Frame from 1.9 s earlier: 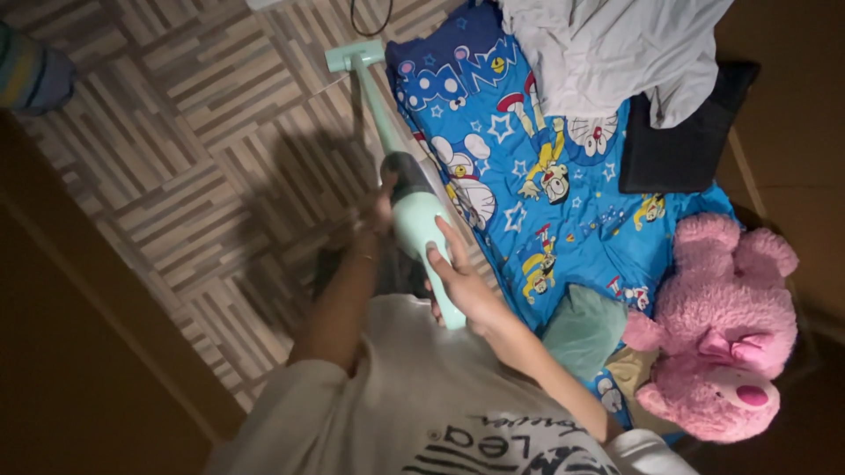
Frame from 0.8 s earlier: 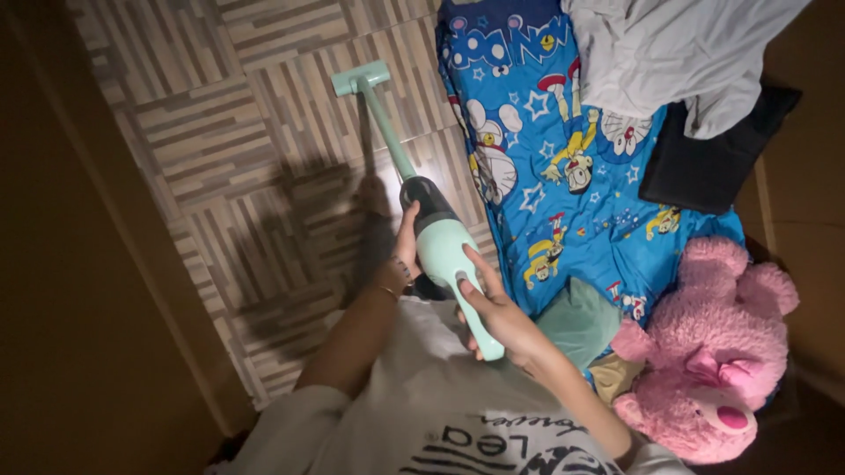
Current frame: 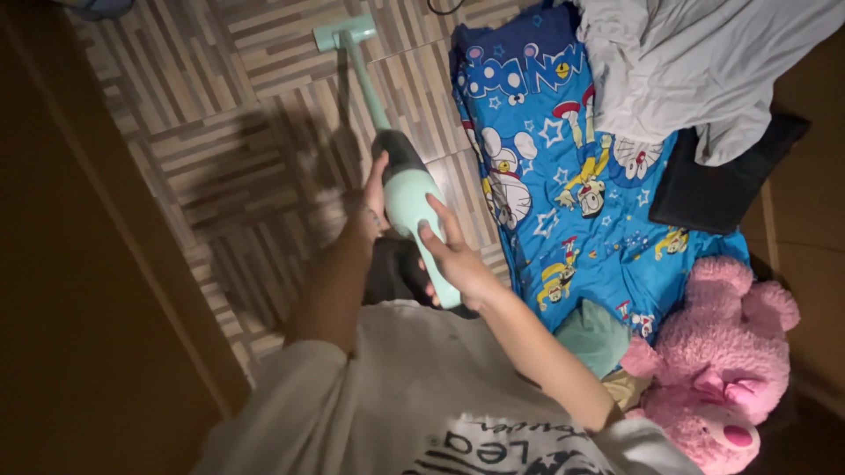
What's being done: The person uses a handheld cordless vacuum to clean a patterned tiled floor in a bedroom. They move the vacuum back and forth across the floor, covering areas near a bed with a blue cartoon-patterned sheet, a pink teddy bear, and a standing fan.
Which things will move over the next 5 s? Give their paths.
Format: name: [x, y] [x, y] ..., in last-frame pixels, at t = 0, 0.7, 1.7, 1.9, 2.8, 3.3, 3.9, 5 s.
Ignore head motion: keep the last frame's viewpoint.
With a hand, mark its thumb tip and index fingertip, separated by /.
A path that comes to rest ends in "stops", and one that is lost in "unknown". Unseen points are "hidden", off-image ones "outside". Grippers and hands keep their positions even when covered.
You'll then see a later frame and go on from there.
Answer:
mint green cordless stick vacuum: [400, 161] [434, 238] [368, 181] [355, 169] [394, 238] [367, 228] [305, 175] [338, 237]
left hand: [404, 126]/[392, 169] [421, 234]/[452, 246] [376, 180]/[389, 192] [361, 165]/[376, 181] [403, 233]/[422, 243] [378, 221]/[392, 228] [313, 163]/[334, 173] [356, 240]/[366, 239]
right hand: [420, 226]/[428, 198] [480, 320]/[475, 279] [392, 251]/[399, 219] [379, 234]/[385, 204] [438, 318]/[435, 275] [410, 301]/[407, 264] [337, 239]/[347, 207] [374, 341]/[372, 277]

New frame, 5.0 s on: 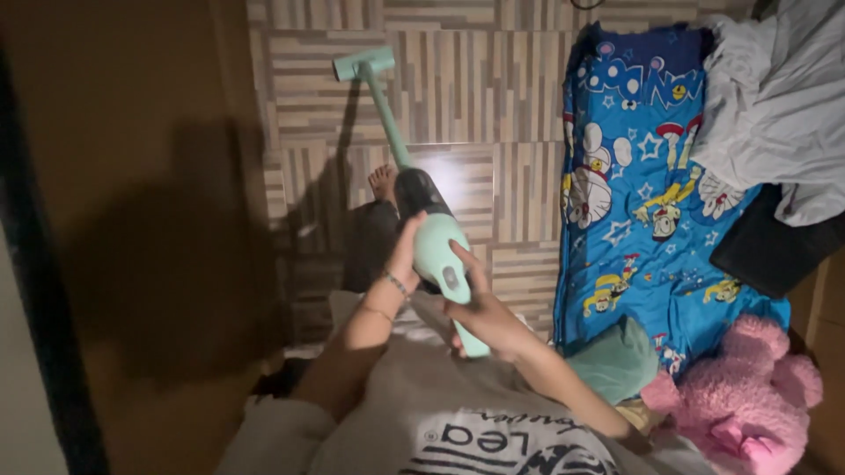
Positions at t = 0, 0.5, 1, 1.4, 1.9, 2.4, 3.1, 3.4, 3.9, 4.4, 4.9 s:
mint green cordless stick vacuum: [422, 201] [421, 197] [378, 150] [344, 123] [383, 191] [405, 198] [379, 167] [380, 172] [404, 205] [406, 222] [388, 196]
left hand: [437, 208]/[436, 213] [442, 206]/[433, 209] [389, 159]/[388, 164] [348, 127]/[355, 134] [400, 195]/[398, 203] [423, 204]/[421, 213] [388, 168]/[382, 180] [393, 171]/[387, 184] [429, 208]/[421, 220] [413, 231]/[409, 239] [396, 199]/[391, 211]
right hand: [440, 304]/[449, 245] [447, 300]/[451, 234] [401, 249]/[406, 187] [356, 232]/[372, 167] [402, 296]/[411, 231] [444, 304]/[441, 235] [398, 241]/[410, 200] [391, 247]/[405, 203] [413, 289]/[431, 244] [414, 311]/[430, 263] [395, 271]/[410, 231]

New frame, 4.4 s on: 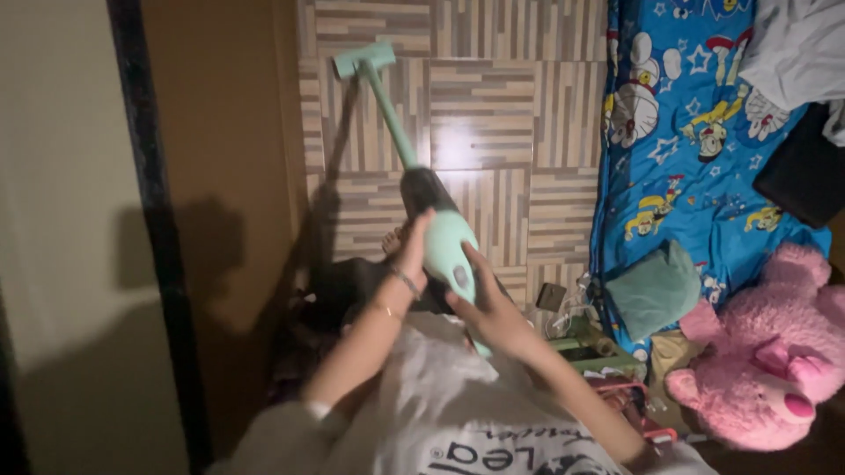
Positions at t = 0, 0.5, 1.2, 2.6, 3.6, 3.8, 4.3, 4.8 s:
mint green cordless stick vacuum: [430, 198] [411, 168] [447, 211] [459, 161] [470, 168] [478, 146] [490, 132] [520, 201]
left hand: [438, 206]/[433, 211] [419, 170]/[413, 180] [466, 212]/[451, 223] [452, 169]/[435, 177] [474, 168]/[459, 180] [478, 155]/[461, 164] [487, 136]/[470, 146] [528, 207]/[497, 211]
right hand: [442, 295]/[458, 243] [420, 251]/[435, 207] [461, 305]/[469, 255] [452, 243]/[467, 204] [454, 255]/[475, 209] [469, 232]/[484, 195] [481, 208]/[497, 172] [513, 288]/[527, 258]

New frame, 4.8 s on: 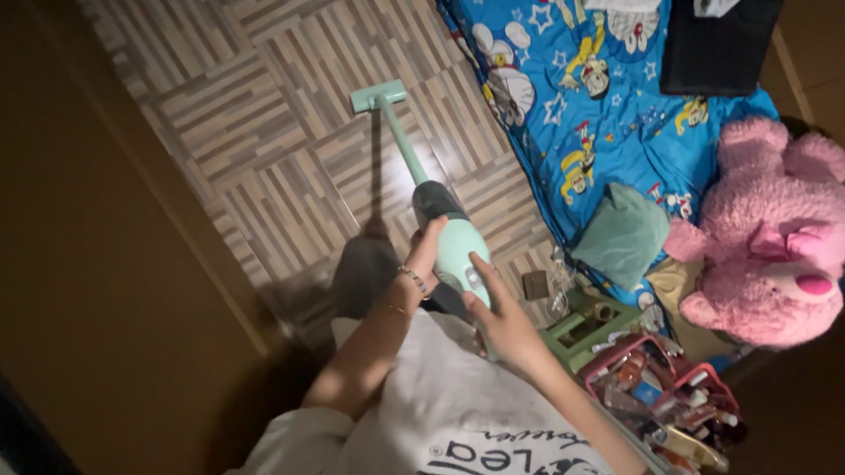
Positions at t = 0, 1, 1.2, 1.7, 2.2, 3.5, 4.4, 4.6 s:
mint green cordless stick vacuum: [441, 210] [455, 161] [450, 127] [443, 124] [465, 201] [472, 191] [465, 257] [453, 237]
left hand: [454, 210]/[438, 224] [463, 167]/[428, 182] [460, 135]/[446, 156] [460, 131]/[451, 148] [467, 209]/[435, 221] [474, 193]/[453, 201] [471, 260]/[443, 279] [469, 240]/[455, 254]
right hand: [467, 295]/[470, 259] [471, 237]/[469, 204] [468, 199]/[467, 167] [459, 199]/[460, 172] [484, 284]/[483, 256] [476, 264]/[480, 241] [495, 345]/[489, 305] [481, 317]/[479, 282]

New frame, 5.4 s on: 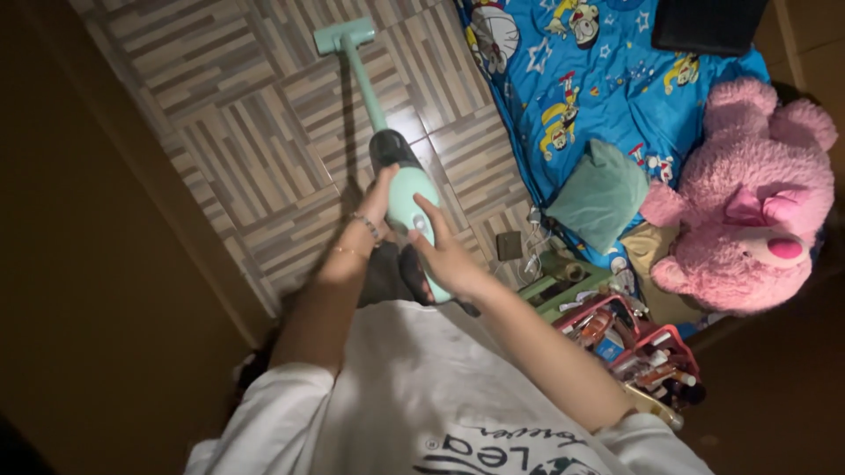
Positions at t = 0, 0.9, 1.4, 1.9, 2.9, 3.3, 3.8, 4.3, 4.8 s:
mint green cordless stick vacuum: [396, 158] [418, 260] [367, 217] [330, 192] [373, 263] [324, 229] [313, 222] [343, 236] [319, 215]
left hand: [406, 159]/[408, 176] [432, 261]/[433, 272] [376, 217]/[373, 229] [332, 176]/[323, 200] [386, 258]/[407, 266] [327, 222]/[318, 239] [323, 216]/[326, 225] [359, 226]/[361, 237] [317, 208]/[308, 226]
right hand: [402, 233]/[407, 192] [463, 350]/[446, 308] [403, 296]/[398, 259] [362, 260]/[356, 226] [425, 354]/[399, 308] [356, 309]/[336, 268] [330, 304]/[319, 262] [388, 347]/[374, 278] [351, 301]/[351, 251]

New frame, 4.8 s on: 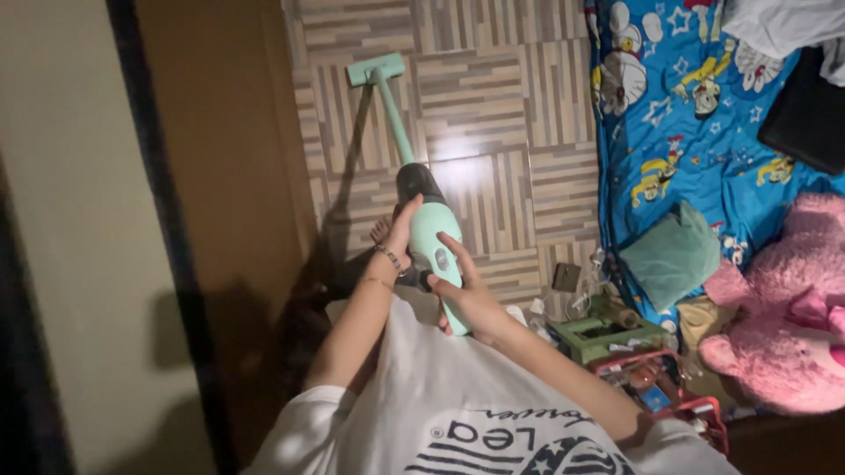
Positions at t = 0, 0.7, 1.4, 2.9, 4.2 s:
mint green cordless stick vacuum: [421, 193] [427, 168] [424, 151] [413, 70] [417, 118]
left hand: [424, 186]/[396, 200] [443, 161]/[416, 173] [437, 139]/[406, 155] [439, 63]/[428, 73] [440, 114]/[434, 122]
right hand: [429, 278]/[439, 234] [434, 253]/[447, 211] [441, 236]/[452, 191] [446, 163]/[459, 99] [433, 225]/[457, 167]

